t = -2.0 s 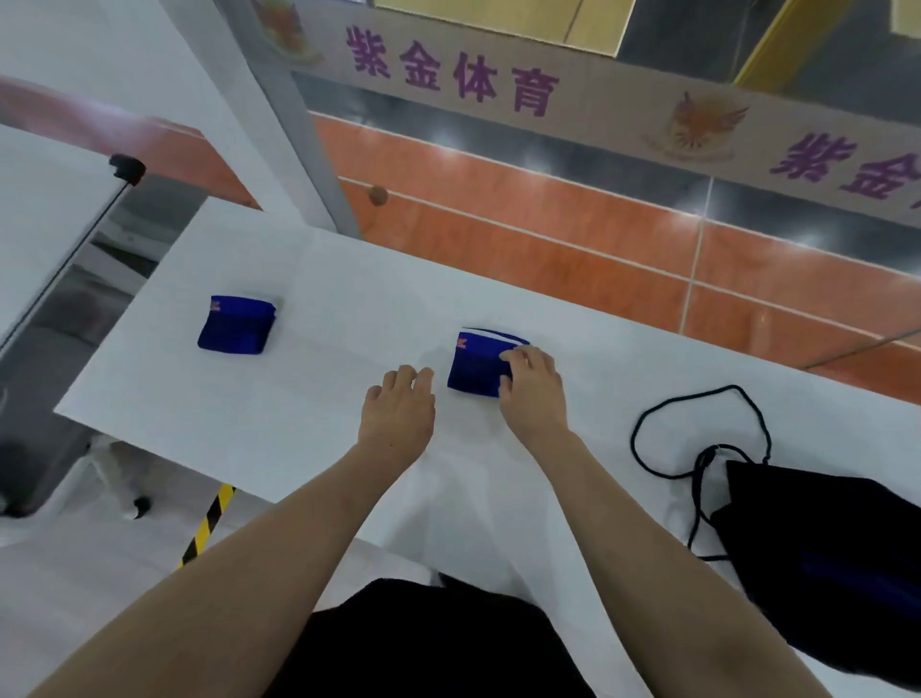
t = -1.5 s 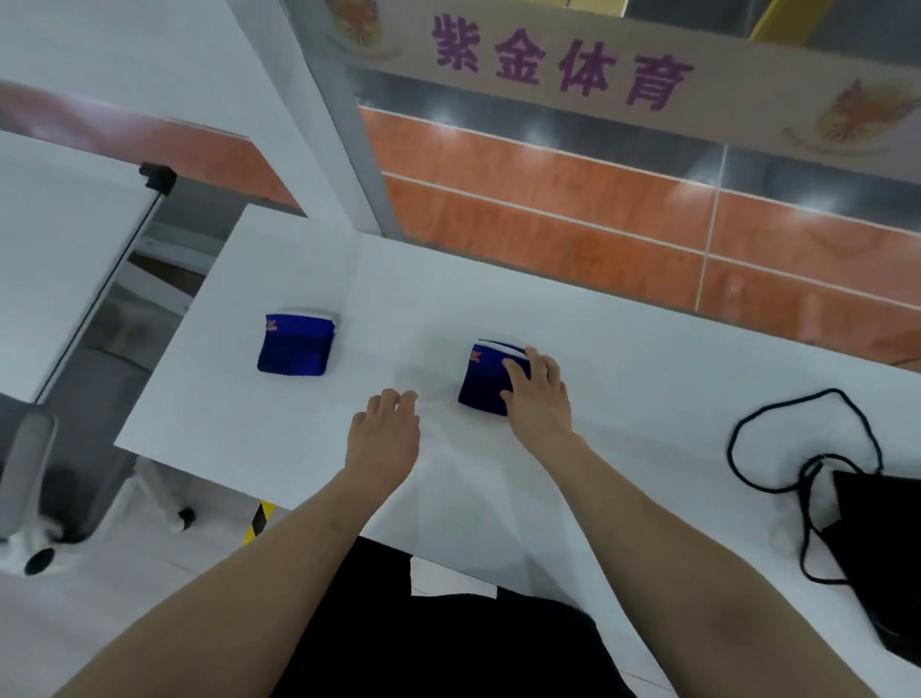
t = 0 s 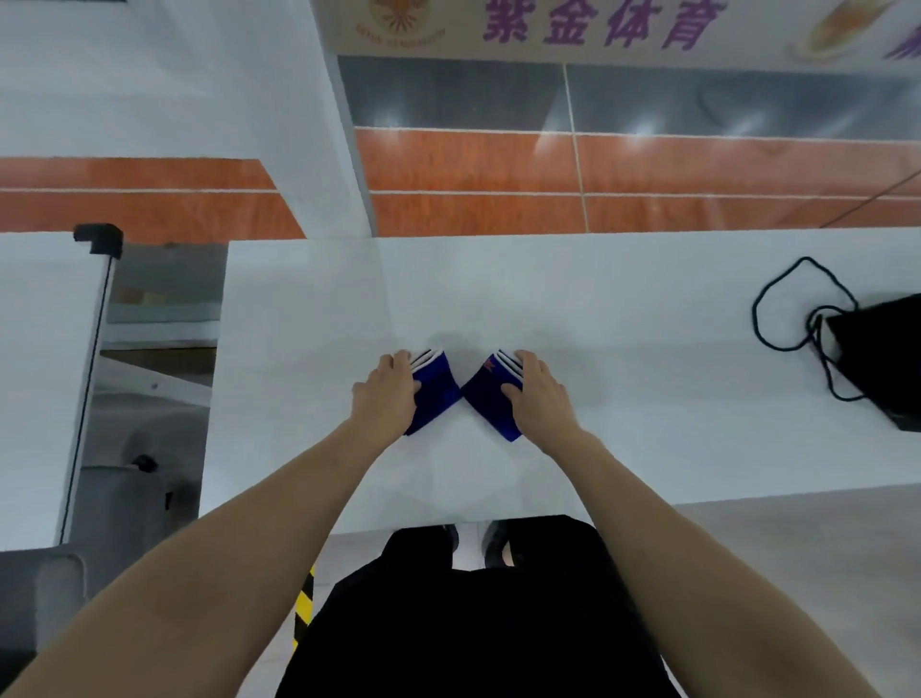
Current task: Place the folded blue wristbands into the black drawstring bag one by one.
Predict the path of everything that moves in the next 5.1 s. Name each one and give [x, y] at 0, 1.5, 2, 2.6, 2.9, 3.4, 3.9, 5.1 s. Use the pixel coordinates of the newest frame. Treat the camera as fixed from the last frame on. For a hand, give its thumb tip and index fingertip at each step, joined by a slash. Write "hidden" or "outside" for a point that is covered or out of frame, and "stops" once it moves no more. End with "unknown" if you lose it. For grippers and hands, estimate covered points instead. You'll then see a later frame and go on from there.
folded blue wristband: [495, 393] outside outside outside outside outside outside outside
folded blue wristband: [432, 387] outside outside outside outside outside outside outside
black drawstring bag: [882, 357] [882, 357] [882, 357] [882, 357] [882, 357] [882, 357] [893, 371] outside
left hand: [414, 380]/[405, 360] outside outside outside outside outside outside/[912, 341] outside
right hand: [510, 383]/[514, 357] outside outside outside outside outside outside outside

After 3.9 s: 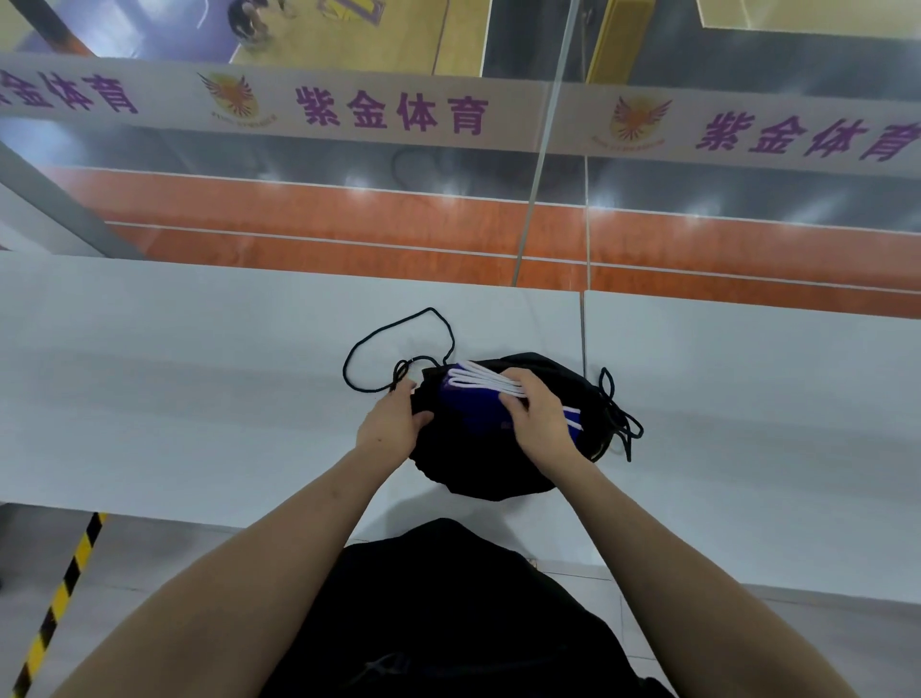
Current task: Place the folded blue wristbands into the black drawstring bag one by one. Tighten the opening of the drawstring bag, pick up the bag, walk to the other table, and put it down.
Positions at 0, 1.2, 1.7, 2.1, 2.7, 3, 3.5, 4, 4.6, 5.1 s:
folded blue wristband: [478, 394] [505, 421] [505, 421] [505, 421] hidden hidden hidden hidden hidden hidden
black drawstring bag: [497, 432] [504, 429] [501, 421] [496, 381] [496, 410] [486, 403] [489, 404] [494, 391] [473, 401] [467, 409]
left hand: [428, 412]/[416, 389] [428, 397]/[422, 389] [425, 376]/[430, 394] [385, 313]/[391, 330] [389, 367]/[396, 351] [342, 321]/[345, 339] [408, 340]/[404, 350] [322, 296]/[325, 318] [369, 343]/[375, 334] [370, 356]/[370, 341]
right hand: [507, 393]/[500, 378] [588, 400]/[588, 382] [591, 403]/[592, 415] [623, 345]/[619, 350] [605, 362]/[603, 370] [629, 371]/[616, 363] [562, 396]/[568, 380] [653, 352]/[648, 368] [503, 358]/[515, 333] [457, 366]/[469, 330]

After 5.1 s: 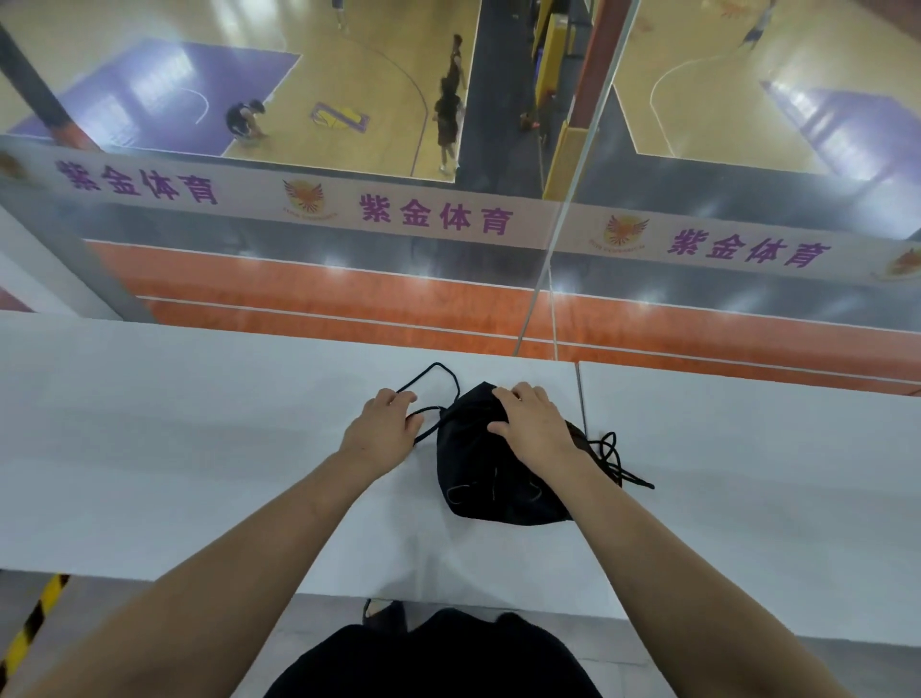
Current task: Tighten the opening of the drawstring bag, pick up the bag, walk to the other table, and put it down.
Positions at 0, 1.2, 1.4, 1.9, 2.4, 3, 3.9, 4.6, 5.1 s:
black drawstring bag: [498, 461] outside hidden hidden hidden hidden hidden hidden hidden

